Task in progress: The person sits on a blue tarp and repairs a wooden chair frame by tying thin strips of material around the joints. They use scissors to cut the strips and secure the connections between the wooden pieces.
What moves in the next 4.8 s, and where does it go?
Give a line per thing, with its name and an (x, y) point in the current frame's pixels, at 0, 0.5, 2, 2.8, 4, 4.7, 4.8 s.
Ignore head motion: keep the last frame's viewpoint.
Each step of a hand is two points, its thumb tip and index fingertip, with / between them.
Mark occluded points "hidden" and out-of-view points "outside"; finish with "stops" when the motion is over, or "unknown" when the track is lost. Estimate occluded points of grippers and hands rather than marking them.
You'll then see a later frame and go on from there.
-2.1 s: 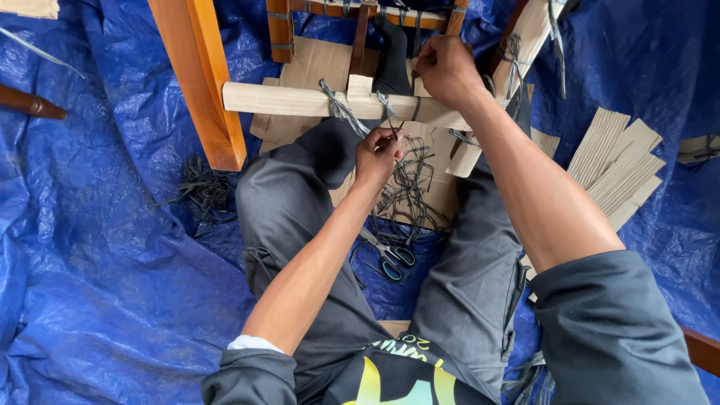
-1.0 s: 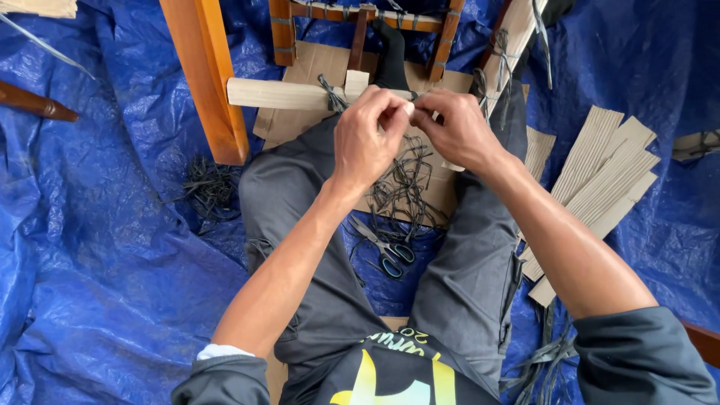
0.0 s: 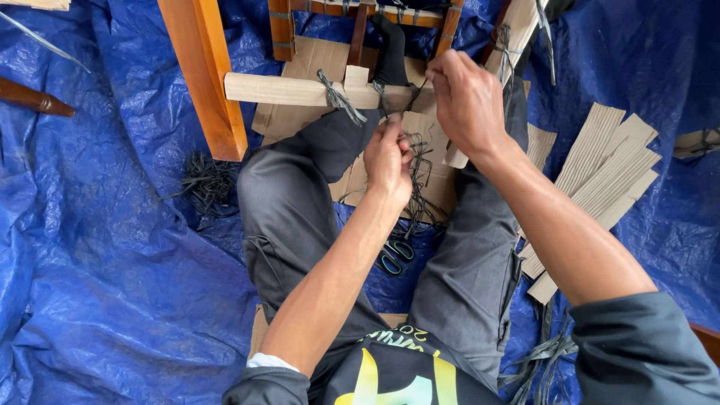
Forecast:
dark grey tying strip: (412, 101) (414, 95) (429, 103) (428, 97) (420, 102) stops
left hand: (398, 116)/(401, 122) (394, 137)/(398, 143) (418, 91)/(417, 90) (423, 98)/(417, 95) (418, 99)/(416, 92) (412, 103)/(416, 94) (412, 103)/(412, 95)
right hand: (429, 72)/(435, 72) (428, 93)/(436, 79) (431, 103)/(433, 107) (419, 106)/(419, 105) (417, 107)/(417, 108) (423, 104)/(430, 99) (422, 103)/(429, 99)

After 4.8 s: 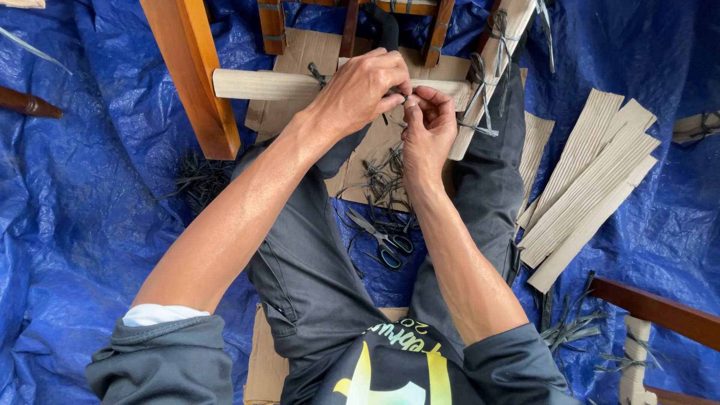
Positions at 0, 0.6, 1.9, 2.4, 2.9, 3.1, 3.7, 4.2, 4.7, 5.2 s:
dark grey tying strip: hidden hidden hidden hidden hidden hidden (369, 171) (317, 132) (320, 136) (371, 188)
tangled bunch of dark strips: (385, 180) (385, 180) (395, 178) (386, 178) (383, 182) (389, 186) (396, 182) (393, 184) (392, 182) (400, 194)
left hand: (400, 98)/(399, 90) (394, 83)/(391, 85) (375, 203)/(375, 196) (383, 189)/(385, 199) (384, 196)/(374, 215) (387, 207)/(374, 222) (335, 150)/(342, 163) (303, 134)/(312, 149) (306, 137)/(314, 153) (366, 187)/(360, 205)
right hand: (411, 98)/(419, 93) (414, 111)/(421, 113) (406, 209)/(406, 203) (367, 238)/(358, 221) (393, 213)/(408, 184) (384, 219)/(386, 206) (412, 194)/(406, 208) (421, 192)/(418, 214) (413, 200)/(411, 195) (388, 187)/(386, 176)

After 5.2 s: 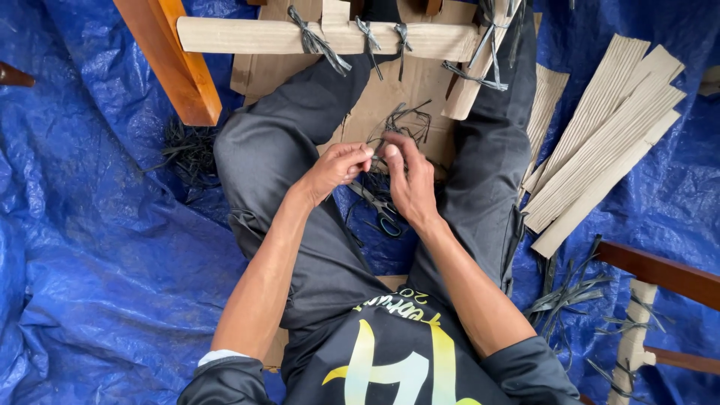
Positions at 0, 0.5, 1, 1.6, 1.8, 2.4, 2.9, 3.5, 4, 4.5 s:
dark grey tying strip: (375, 152) (419, 204) (422, 77) (429, 61) (438, 36) (433, 46) (447, 24) (453, 29) (453, 44) (443, 31)
left hand: (369, 151)/(363, 170) (357, 98)/(346, 110) (421, 43)/(427, 19) (434, 37)/(416, 25) (445, 21)/(426, 18) (428, 52)/(426, 44) (434, 57)/(433, 47) (435, 61)/(430, 53) (436, 61)/(427, 54) (426, 68)/(433, 54)
right hand: (392, 149)/(390, 139) (436, 154)/(425, 163) (427, 76)/(419, 82) (440, 54)/(425, 73) (437, 49)/(423, 70) (449, 38)/(430, 59) outside outside/(484, 9) (489, 7)/(482, 48) outside

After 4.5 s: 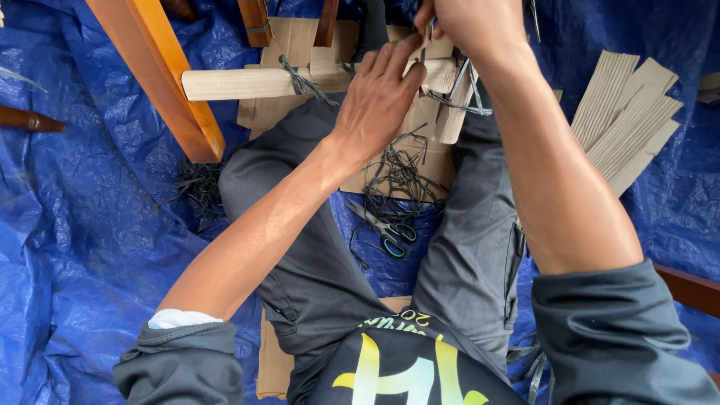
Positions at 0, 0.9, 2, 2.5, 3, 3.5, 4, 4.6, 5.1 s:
dark grey tying strip: (424, 52) (416, 55) (433, 79) (413, 71) (410, 79) (416, 60) (417, 64) (422, 75) (413, 64)
left hand: (411, 87)/(416, 74) (420, 45)/(411, 28) (425, 89)/(430, 76) (413, 75)/(411, 70) (413, 74)/(415, 70) (420, 99)/(413, 92) (408, 47)/(417, 53) (430, 44)/(412, 54) (415, 32)/(406, 33)
right hand: outside/(418, 5) (401, 92)/(403, 77) (441, 77)/(438, 91) (425, 89)/(422, 79) (413, 82)/(416, 65) (422, 73)/(419, 68) (417, 74)/(412, 65) (428, 62)/(439, 64) (421, 73)/(433, 78)

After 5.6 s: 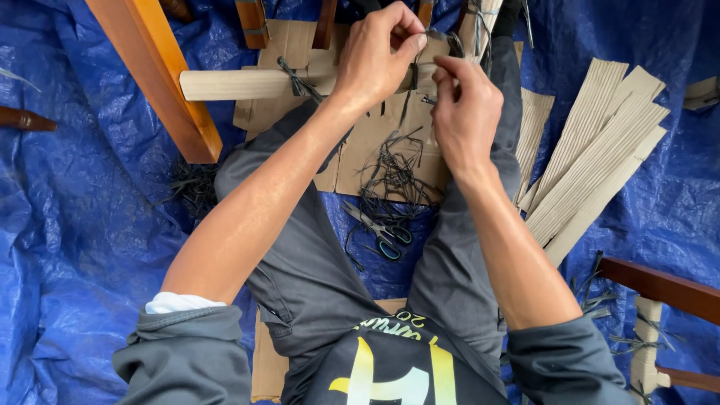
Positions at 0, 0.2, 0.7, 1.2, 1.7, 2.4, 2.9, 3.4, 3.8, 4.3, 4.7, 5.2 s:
dark grey tying strip: (413, 74) (428, 61) (407, 80) (406, 78) (405, 73) (411, 80) (411, 65) (414, 66) (408, 75) (411, 65) (416, 69) (416, 82)
left hand: (421, 35)/(414, 35) (418, 50)/(415, 47) (400, 115)/(393, 107) (390, 114)/(396, 123) (397, 65)/(386, 75) (399, 81)/(395, 75) (397, 59)/(403, 49) (391, 61)/(401, 50) (399, 74)/(400, 64) (395, 61)/(397, 54) (402, 61)/(402, 57) (401, 61)/(400, 59)
right hand: (436, 70)/(436, 62) (415, 66)/(421, 61) (411, 55)/(414, 55) (409, 46)/(410, 55) (405, 60)/(410, 62) (412, 60)/(418, 70) (411, 71)/(418, 74) (410, 74)/(409, 68) (413, 79)/(411, 70) (411, 70)/(419, 59) (418, 76)/(420, 64) (428, 114)/(433, 109)

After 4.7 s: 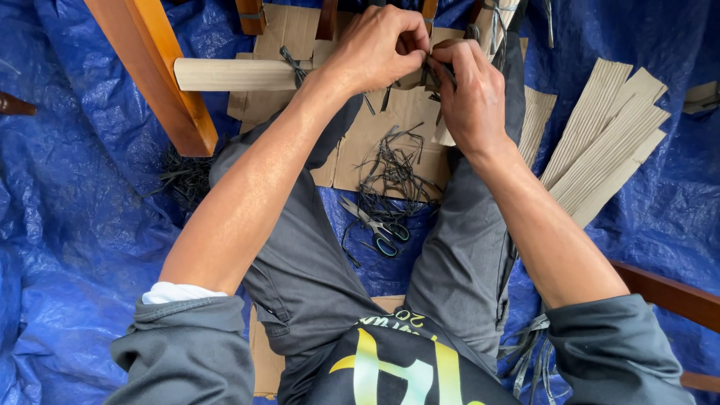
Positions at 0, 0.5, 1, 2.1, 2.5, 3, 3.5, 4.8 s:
tangled bunch of dark strips: (394, 166) (394, 166) (394, 166) (381, 157) (379, 156) (380, 157) (372, 153) (357, 170)
left hand: (420, 51)/(421, 48) (420, 52)/(419, 50) (366, 185)/(364, 175) (364, 176)/(356, 163) (365, 177)/(361, 168) (367, 178)/(364, 170) (374, 160)/(386, 168) (258, 112)/(276, 120)
right hand: (437, 67)/(442, 56) (444, 107)/(450, 103) (380, 222)/(385, 215) (416, 190)/(424, 181) (406, 195)/(419, 184) (412, 193)/(423, 185) (377, 202)/(382, 178) (431, 102)/(429, 117)

